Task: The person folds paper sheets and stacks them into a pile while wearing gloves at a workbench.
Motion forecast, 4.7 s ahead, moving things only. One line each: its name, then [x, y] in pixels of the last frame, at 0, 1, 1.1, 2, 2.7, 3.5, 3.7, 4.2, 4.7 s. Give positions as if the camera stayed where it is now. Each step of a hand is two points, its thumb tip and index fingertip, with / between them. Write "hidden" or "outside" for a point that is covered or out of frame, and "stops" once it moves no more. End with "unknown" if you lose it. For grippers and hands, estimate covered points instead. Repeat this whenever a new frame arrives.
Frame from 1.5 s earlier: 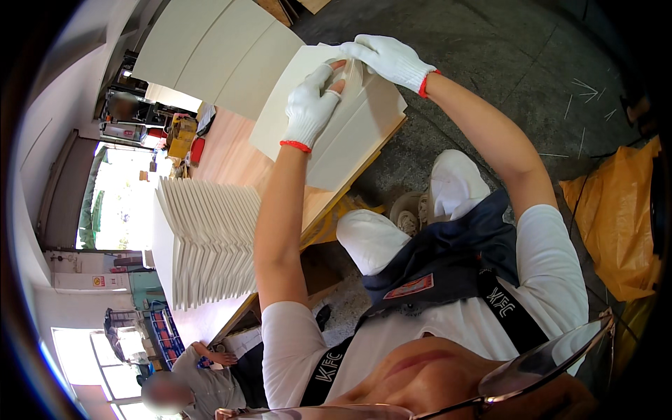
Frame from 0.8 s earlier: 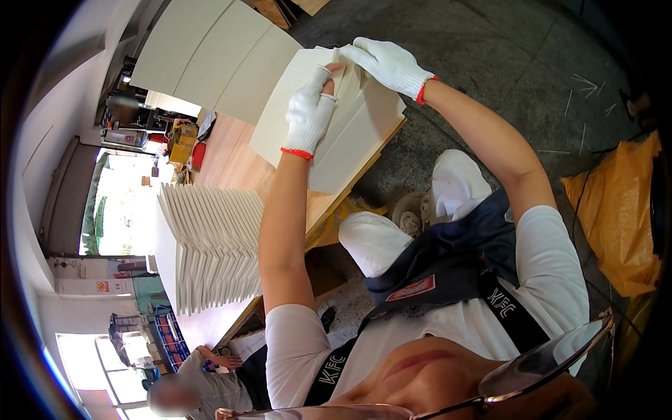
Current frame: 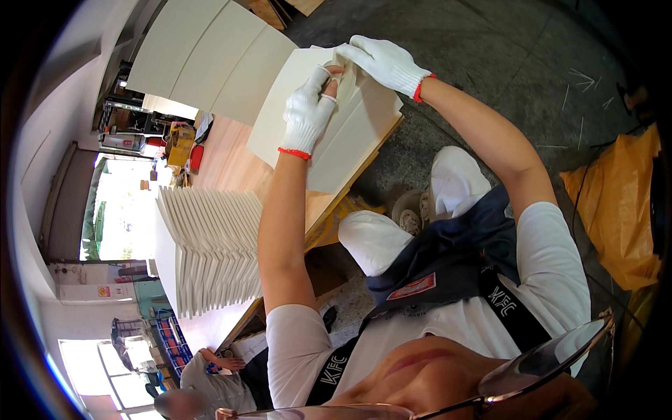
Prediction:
batch of cream paper sheets: [303, 115] [302, 114] [300, 114] [346, 160] [151, 256] [160, 249] stops
left hand: [338, 87]/[337, 73] [341, 93]/[335, 72] [340, 92]/[335, 72] [305, 204]/[306, 186] [158, 263]/[160, 259] [224, 254]/[205, 224] [304, 119]/[296, 98] [331, 93]/[331, 73] [342, 95]/[332, 77]
right hand: [346, 51]/[350, 55] [345, 47]/[357, 50] [350, 39]/[360, 44] [410, 74]/[399, 83] [406, 107]/[392, 127] [398, 67]/[391, 81] [357, 62]/[379, 60] [323, 61]/[347, 62] [341, 50]/[345, 55]

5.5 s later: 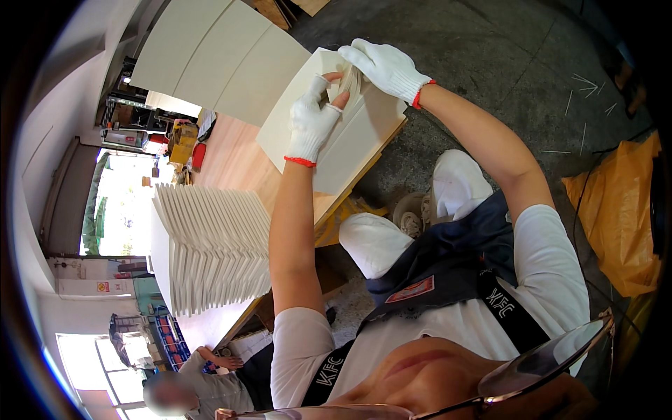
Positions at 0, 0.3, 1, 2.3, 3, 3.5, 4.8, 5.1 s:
left hand: [346, 97]/[339, 81] [335, 88]/[333, 71] [336, 91]/[339, 76] [346, 86]/[343, 67] [349, 90]/[341, 72] [347, 91]/[342, 77] [340, 87]/[347, 75] [347, 88]/[350, 78]
right hand: [347, 53]/[353, 59] [346, 55]/[356, 60] [347, 55]/[355, 57] [353, 73]/[368, 64] [353, 53]/[358, 60] [354, 55]/[360, 62] [366, 72]/[379, 65] [358, 59]/[365, 64]

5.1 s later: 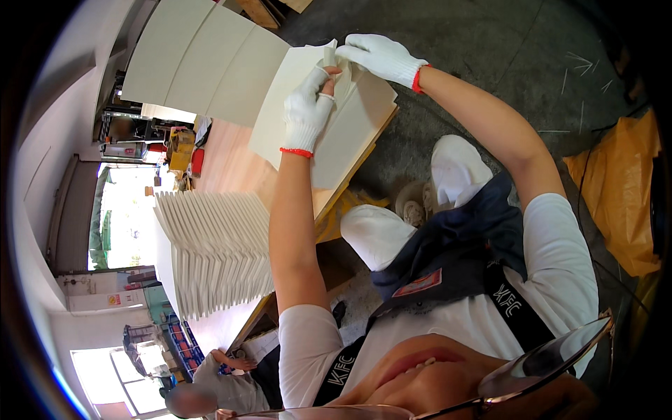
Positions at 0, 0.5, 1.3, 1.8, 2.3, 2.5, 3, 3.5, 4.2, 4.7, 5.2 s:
batch of cream paper sheets: [301, 111] [302, 113] [303, 113] [308, 155] [145, 259] [153, 253] [154, 254] stops
batch of cream paper sheets: hidden hidden hidden hidden [284, 133] [284, 133] [284, 133] [284, 133] [307, 106] [301, 115] [302, 117]
left hand: [333, 83]/[336, 73] [341, 92]/[332, 74] [352, 165]/[351, 145] [285, 225]/[284, 203] [153, 280]/[154, 270] [156, 271]/[158, 263] [157, 274]/[161, 264] [209, 276]/[194, 239] [323, 92]/[322, 85] [331, 93]/[327, 74] [325, 87]/[321, 70]
right hand: [342, 53]/[350, 57] [342, 53]/[352, 58] [343, 68]/[340, 74] [431, 75]/[410, 101] outside/[229, 47] [315, 20]/[273, 81] [334, 27]/[295, 77] [393, 35]/[377, 39] [343, 68]/[364, 55] [328, 51]/[339, 57] [331, 53]/[340, 58]

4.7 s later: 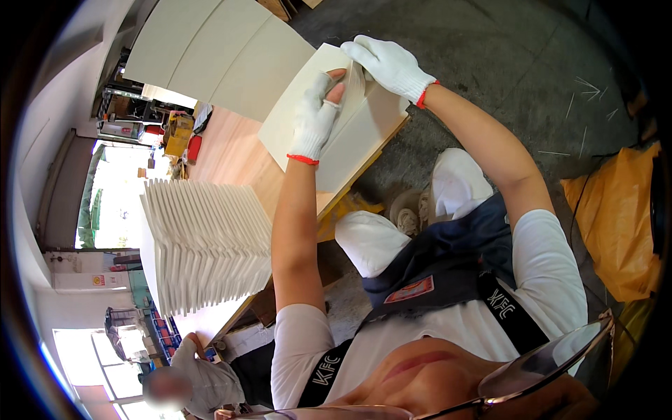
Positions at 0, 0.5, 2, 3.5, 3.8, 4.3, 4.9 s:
left hand: [345, 93]/[342, 74] [339, 87]/[337, 69] [350, 96]/[345, 79] [354, 92]/[348, 71] [356, 94]/[346, 71] [339, 87]/[344, 71] [359, 94]/[347, 73]
right hand: [347, 50]/[356, 58] [350, 53]/[357, 59] [352, 55]/[357, 57] [357, 55]/[367, 64] [359, 57]/[367, 62] [354, 58]/[365, 60] [362, 55]/[370, 62]

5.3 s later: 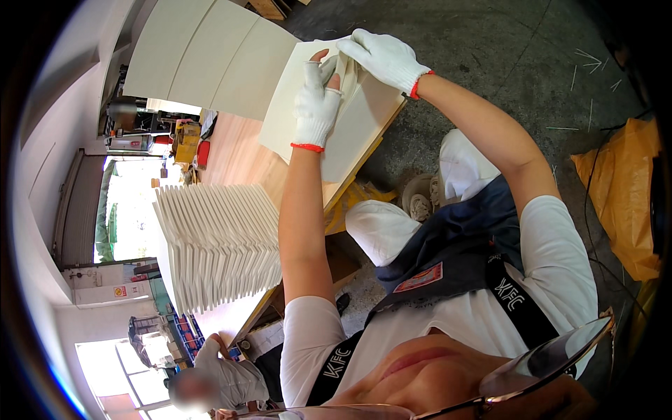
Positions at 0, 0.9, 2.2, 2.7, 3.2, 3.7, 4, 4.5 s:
batch of cream paper sheets: [308, 109] [306, 109] [309, 108] [308, 108] [309, 110] [331, 106] [340, 143] [136, 254]
left hand: [338, 76]/[332, 60] [335, 75]/[342, 63] [337, 75]/[336, 54] [351, 86]/[343, 68] [352, 83]/[345, 61] [318, 180]/[336, 158] [313, 192]/[311, 174] [147, 275]/[147, 265]
right hand: [346, 46]/[357, 50] [362, 63]/[375, 54] [346, 46]/[359, 54] [348, 46]/[360, 51] [340, 47]/[340, 69] [385, 55]/[377, 57] [420, 62]/[408, 73] [415, 85]/[398, 103]

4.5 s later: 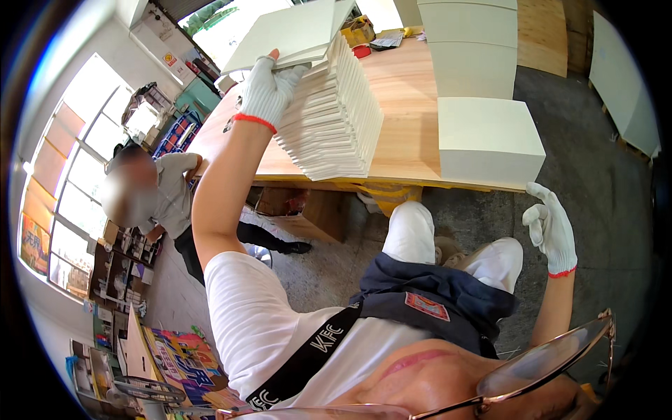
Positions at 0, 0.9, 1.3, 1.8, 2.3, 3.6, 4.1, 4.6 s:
batch of cream paper sheets: [286, 37] [280, 53] [287, 59] stops
left hand: [273, 55]/[277, 52] [277, 61]/[285, 63] [255, 90]/[281, 84] [503, 133]/[511, 127] [510, 138]/[519, 131] [514, 145]/[522, 132] [514, 132]/[522, 131] [514, 146]/[520, 137]
right hand: [550, 191]/[529, 187] [552, 198]/[531, 196] [551, 202]/[533, 201] [531, 149]/[542, 158] [536, 124]/[534, 134] [536, 128]/[537, 137] [533, 147]/[543, 152] [537, 132]/[536, 136]

